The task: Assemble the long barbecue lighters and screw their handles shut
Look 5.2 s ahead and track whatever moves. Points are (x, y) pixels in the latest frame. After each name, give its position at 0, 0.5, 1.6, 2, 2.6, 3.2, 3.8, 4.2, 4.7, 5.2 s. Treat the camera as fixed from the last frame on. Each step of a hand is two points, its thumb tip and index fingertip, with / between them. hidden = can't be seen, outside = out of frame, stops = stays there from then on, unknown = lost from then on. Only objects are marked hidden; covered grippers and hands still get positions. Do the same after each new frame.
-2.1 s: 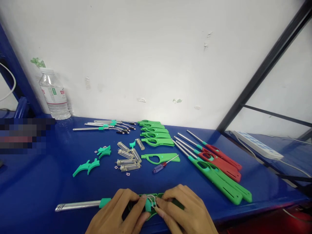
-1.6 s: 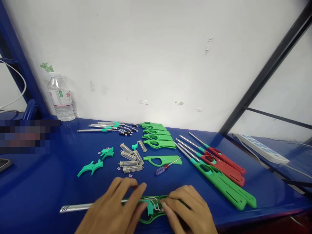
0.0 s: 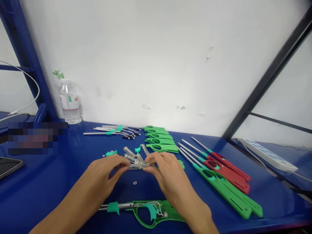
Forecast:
clear fuel tank with white valve: (137, 166) (139, 166) (136, 175) (140, 172) (171, 199) (165, 217) (169, 198) (169, 203) (166, 190) (166, 192)
left hand: (126, 164)/(128, 169) (133, 161)/(133, 168) (132, 169)/(112, 178) (142, 164)/(129, 175) (141, 206)/(151, 204) (137, 204)/(145, 211) (141, 194)/(147, 203) (147, 194)/(152, 204) (150, 190)/(159, 198) (152, 190)/(157, 203)
right hand: (148, 165)/(144, 164) (144, 169)/(139, 166) (156, 179)/(143, 188) (156, 177)/(142, 179) (168, 197)/(161, 206) (165, 203)/(157, 209) (162, 198)/(152, 194) (161, 197)/(156, 203) (171, 189)/(163, 194) (171, 193)/(163, 193)

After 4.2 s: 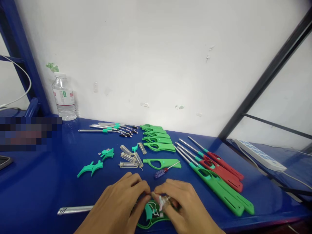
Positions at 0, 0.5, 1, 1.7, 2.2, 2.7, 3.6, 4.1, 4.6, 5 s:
clear fuel tank with white valve: (166, 201) (163, 189) (163, 191) (163, 192) (164, 192) (162, 191) (163, 193) (163, 191) (163, 192) (166, 197)
left hand: (144, 192)/(148, 203) (147, 189)/(156, 197) (148, 189)/(154, 202) (143, 191)/(154, 202) (142, 190)/(154, 197) (146, 185)/(150, 196) (147, 185)/(154, 201) (126, 188)/(128, 197) (126, 198)/(133, 203) (131, 207)/(146, 207)
right hand: (158, 196)/(152, 202) (168, 188)/(160, 193) (168, 192)/(160, 192) (168, 194)/(158, 190) (164, 192)/(158, 193) (162, 191)/(155, 185) (162, 193)/(156, 188) (160, 192)/(153, 183) (162, 191)/(156, 191) (167, 199)/(161, 196)

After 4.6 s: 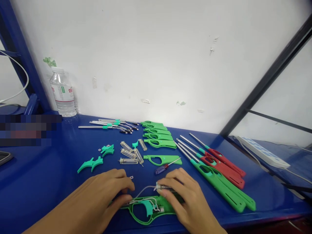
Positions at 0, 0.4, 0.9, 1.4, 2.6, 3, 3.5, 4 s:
clear fuel tank with white valve: (163, 188) (166, 193) (167, 199) (165, 201) (171, 202) stops
green handle cover shell: (163, 160) (163, 160) (163, 160) (163, 160) (163, 160) (159, 158) (158, 156) (160, 170)
left hand: (126, 194)/(133, 198) (131, 202)/(146, 202) (126, 204)/(150, 198) (126, 208)/(149, 204) (127, 207)/(155, 207) (118, 196)/(146, 190) (116, 184)/(134, 190) (120, 168)/(136, 162)
right hand: (162, 187)/(156, 187) (167, 195)/(161, 192) (166, 201)/(161, 198) (164, 203)/(154, 197) (174, 177)/(164, 174) (159, 162)/(161, 160) (165, 156)/(156, 153) (161, 176)/(153, 160)

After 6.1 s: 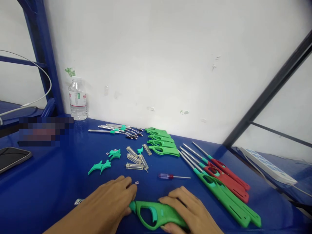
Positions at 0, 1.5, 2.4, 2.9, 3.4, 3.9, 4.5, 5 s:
green long lighter with metal barrel: (151, 213) (150, 200) hidden hidden hidden (132, 202) stops
green handle cover shell: (161, 214) (156, 205) hidden hidden hidden hidden hidden hidden
left hand: (117, 207)/(134, 196) (127, 204)/(141, 193) unknown
right hand: (162, 227)/(158, 202) (162, 210)/(158, 198) (146, 173)/(148, 173) (146, 173)/(150, 172) (148, 169)/(151, 171) (145, 173)/(147, 174) (146, 170)/(148, 168) (149, 167)/(151, 169)

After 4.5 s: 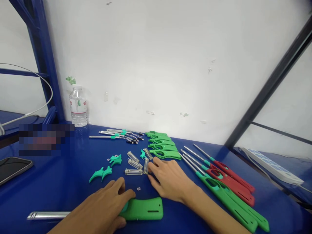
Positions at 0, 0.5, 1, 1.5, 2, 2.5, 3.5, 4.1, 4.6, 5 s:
green long lighter with metal barrel: (135, 209) (134, 209) (133, 205) (133, 205) (134, 205) (137, 203) (150, 203) stops
small purple-handled screwdriver: hidden hidden hidden hidden hidden (165, 178) (164, 171) (165, 176) stops
tiny metal screw: hidden (149, 174) (154, 180) (157, 195) (157, 196) hidden hidden hidden hidden hidden
left hand: (113, 218)/(133, 199) (113, 216)/(133, 198) (113, 213)/(130, 194) (115, 212)/(129, 195) (115, 210)/(130, 194) (126, 210)/(138, 193) (141, 207)/(157, 204) (141, 207)/(156, 205) (140, 207)/(156, 205) (141, 206)/(157, 203)
right hand: (147, 176)/(150, 174) (150, 172)/(152, 174) (155, 175)/(157, 181) (160, 194)/(164, 200) (157, 197)/(164, 198) (164, 187)/(166, 178) (161, 164)/(160, 159) (163, 165)/(157, 166) (162, 167)/(156, 165) (161, 173)/(153, 167)

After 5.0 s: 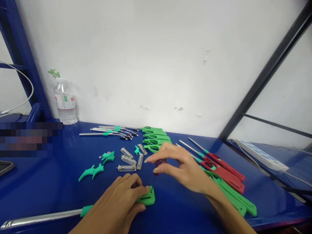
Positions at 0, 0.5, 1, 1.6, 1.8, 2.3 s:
right hand: (152, 169)/(144, 162) (151, 172)/(143, 161) (156, 162)/(142, 154) (153, 162)/(144, 153) (151, 171)/(142, 160) (152, 165)/(146, 161)

